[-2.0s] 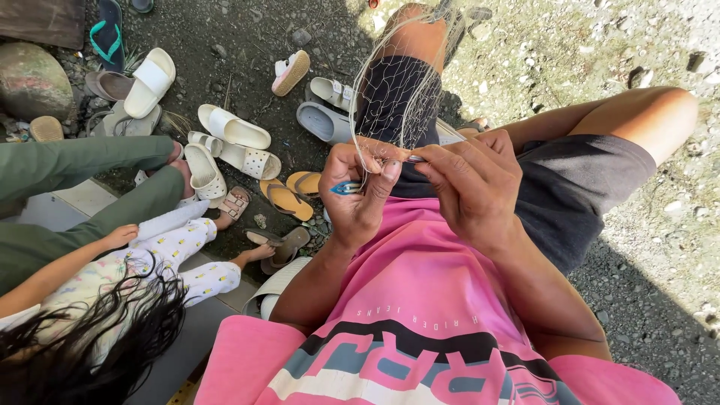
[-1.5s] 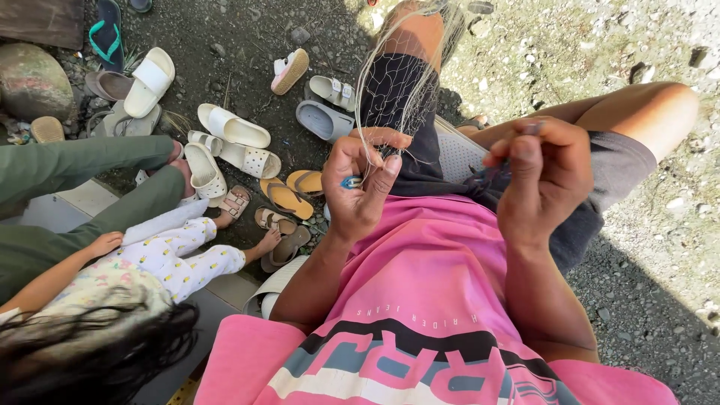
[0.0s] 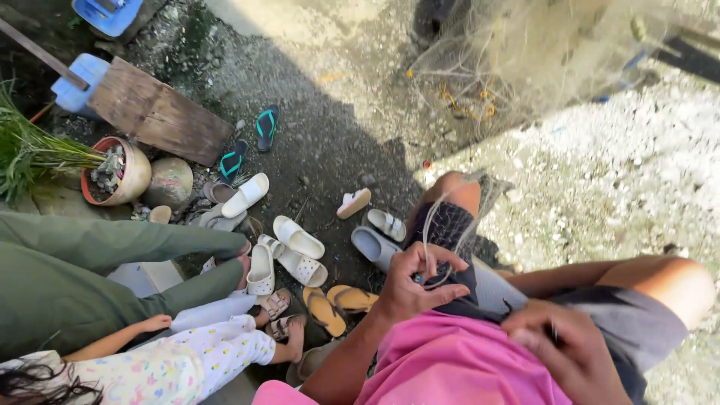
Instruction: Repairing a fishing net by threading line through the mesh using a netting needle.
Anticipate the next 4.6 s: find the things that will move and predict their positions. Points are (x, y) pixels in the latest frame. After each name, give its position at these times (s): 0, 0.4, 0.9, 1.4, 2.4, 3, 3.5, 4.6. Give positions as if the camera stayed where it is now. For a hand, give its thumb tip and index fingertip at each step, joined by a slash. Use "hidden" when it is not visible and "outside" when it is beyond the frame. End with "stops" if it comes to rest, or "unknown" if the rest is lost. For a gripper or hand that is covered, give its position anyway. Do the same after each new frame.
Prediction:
translucent fishing net: (452, 225) (419, 218) (423, 210) (420, 221) (441, 211) (445, 206) (435, 193) (452, 205)
blue netting needle: (417, 279) (375, 265) (379, 267) (377, 266) (389, 275) (392, 264) (383, 243) (409, 253)
blue-handled scissors: (554, 333) (469, 307) (508, 253) (478, 319) (448, 256) hidden hidden (491, 260)
left hand: (462, 288)/(425, 275) (392, 257)/(399, 258) (388, 265)/(399, 271) (395, 254)/(400, 258) (422, 268)/(419, 267) (421, 252)/(419, 255) (410, 236)/(395, 241) (431, 247)/(421, 258)
right hand: (508, 336)/(500, 339) (453, 302)/(449, 303) (450, 277)/(425, 252) (473, 283)/(456, 273) (442, 263)/(439, 250) (503, 252)/(498, 251) (600, 243)/(597, 241) (484, 246)/(477, 247)

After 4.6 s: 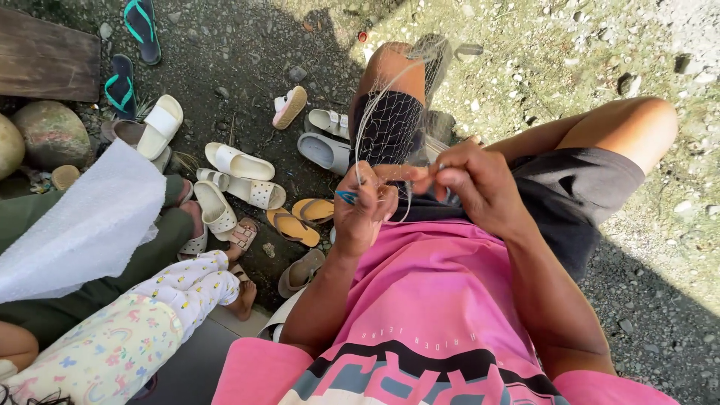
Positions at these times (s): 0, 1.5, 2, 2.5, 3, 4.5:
translucent fishing net: (394, 124) (400, 117) (407, 97) (406, 93) (416, 95) (426, 119)
blue netting needle: (350, 196) (362, 191) (374, 172) (359, 175) (368, 180) (378, 196)
blue-handled scissors: (448, 194) (509, 165) (567, 169) (618, 172) (662, 175) (462, 170)
left hand: (374, 185)/(367, 197) (340, 172)/(368, 191) (352, 151)/(385, 132) (334, 148)/(374, 122) (342, 157)/(398, 181) (355, 170)/(387, 187)
right hand: (439, 173)/(431, 175) (488, 166)/(478, 155) (679, 127)/(687, 103) (656, 123)/(664, 114) (606, 95)/(618, 96) (481, 182)/(467, 163)

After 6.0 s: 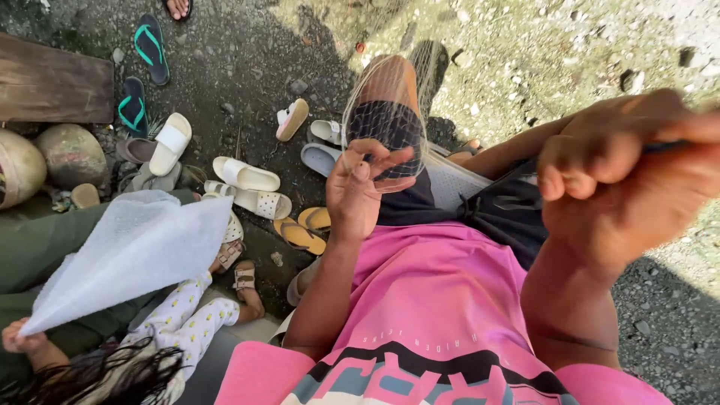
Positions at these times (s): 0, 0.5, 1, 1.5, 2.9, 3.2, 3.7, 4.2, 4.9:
translucent fishing net: (388, 118) (394, 88) (433, 102) (402, 121) (375, 135) (360, 131) (373, 137) (391, 141) (384, 144)
blue netting needle: (664, 146) (487, 128) (516, 135) (645, 153) (436, 167) (430, 203) (449, 187) (466, 188) (470, 186)
left hand: (367, 163)/(377, 162) (383, 149)/(371, 119) (435, 173)/(438, 166) (389, 170)/(385, 176) (344, 148)/(348, 149) (329, 146)/(330, 146) (349, 158)/(352, 162) (398, 195)/(362, 198) (395, 196)/(359, 204)
right hand: (667, 134)/(606, 147) (495, 127)/(480, 109) (527, 140)/(501, 135) (618, 151)/(604, 148) (406, 167)/(399, 164) (410, 194)/(405, 188) (420, 176)/(417, 175) (436, 180)/(430, 175) (437, 178)/(433, 170)

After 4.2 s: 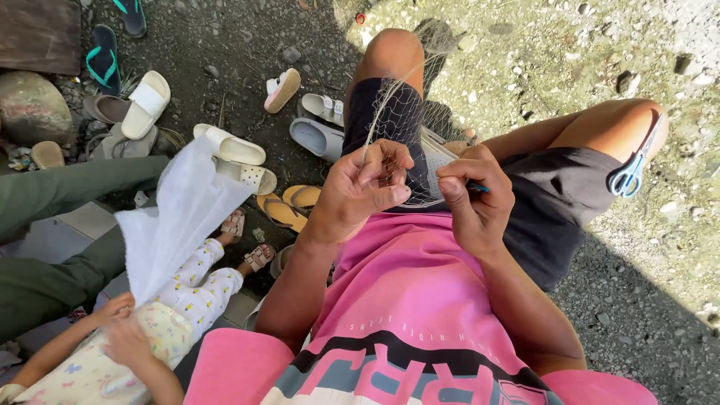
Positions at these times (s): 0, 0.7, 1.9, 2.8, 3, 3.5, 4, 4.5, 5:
translucent fishing net: (403, 129) (395, 132) (376, 121) (378, 127) (381, 127) (386, 124) (387, 126) (384, 126) (396, 136)
blue netting needle: (477, 187) (481, 185) (445, 196) (427, 186) (438, 184) (411, 172) (414, 210) (522, 283) (424, 268)
left hand: (406, 189)/(366, 188) (402, 189)/(362, 194) (394, 188)/(354, 203) (393, 197)/(354, 200) (392, 200)/(354, 202) (391, 192)/(352, 200) (387, 192)/(349, 190) (397, 191)/(356, 201) (410, 206)/(374, 215)
right hand: (446, 175)/(440, 169) (448, 173)/(443, 165) (428, 194)/(427, 173) (431, 185)/(430, 190) (447, 180)/(449, 193) (401, 214)/(374, 211) (408, 216)/(430, 179) (548, 329)/(561, 320) (421, 245)/(401, 234)

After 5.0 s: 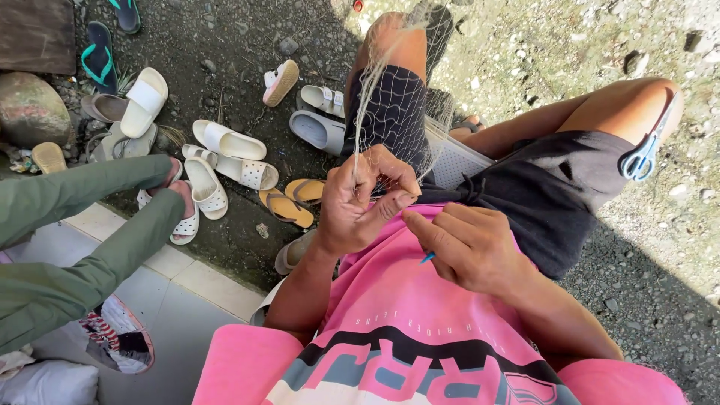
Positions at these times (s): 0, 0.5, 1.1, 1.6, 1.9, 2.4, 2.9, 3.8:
translucent fishing net: (399, 118) (384, 119) (380, 120) (383, 115) (395, 113) (401, 105) (399, 97) (388, 107)
blue netting needle: (432, 255) (540, 254) (469, 224) (436, 183) (439, 189) (441, 184) (438, 183) (525, 216)
left hand: (416, 191)/(379, 202) (377, 207)/(348, 179) (398, 209)/(352, 180) (413, 198)/(369, 186) (405, 201)/(372, 186) (404, 184)/(378, 177) (415, 172)/(388, 172) (414, 176)/(364, 185)
right hand: (428, 232)/(407, 222) (554, 281)/(508, 227) (453, 246)/(419, 252) (422, 180)/(424, 171) (424, 195)/(429, 181) (442, 195)/(422, 156) (456, 232)/(431, 198) (471, 222)/(447, 209)

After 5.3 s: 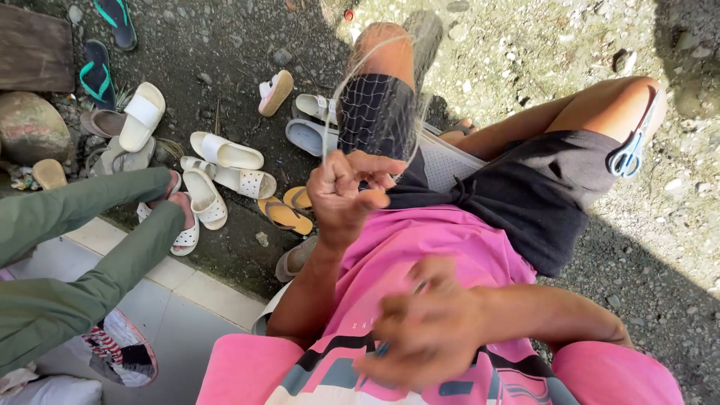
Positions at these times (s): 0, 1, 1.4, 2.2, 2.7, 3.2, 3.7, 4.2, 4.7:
translucent fishing net: (377, 113) (378, 111) (358, 122) (362, 124) (367, 121) (368, 116) (373, 112) (370, 115) (378, 122)
blue netting needle: (396, 326) (403, 308) (427, 236) (426, 275) (434, 278) (423, 165) (399, 184) (408, 183) (416, 181)
left hand: (384, 201)/(347, 189) (412, 182)/(365, 208) (389, 182)/(347, 209) (388, 177)/(353, 207) (391, 183)/(351, 210) (377, 166)/(350, 212) (381, 167)/(348, 201) (379, 176)/(343, 189) (397, 207)/(346, 200)
right hand: (389, 344)/(377, 340) (400, 289)/(390, 283) (417, 224)/(410, 207) (402, 244)/(390, 232) (409, 252)/(389, 238) (402, 163)/(414, 155) (391, 193)/(379, 187) (400, 290)/(375, 294) (418, 184)/(431, 176)

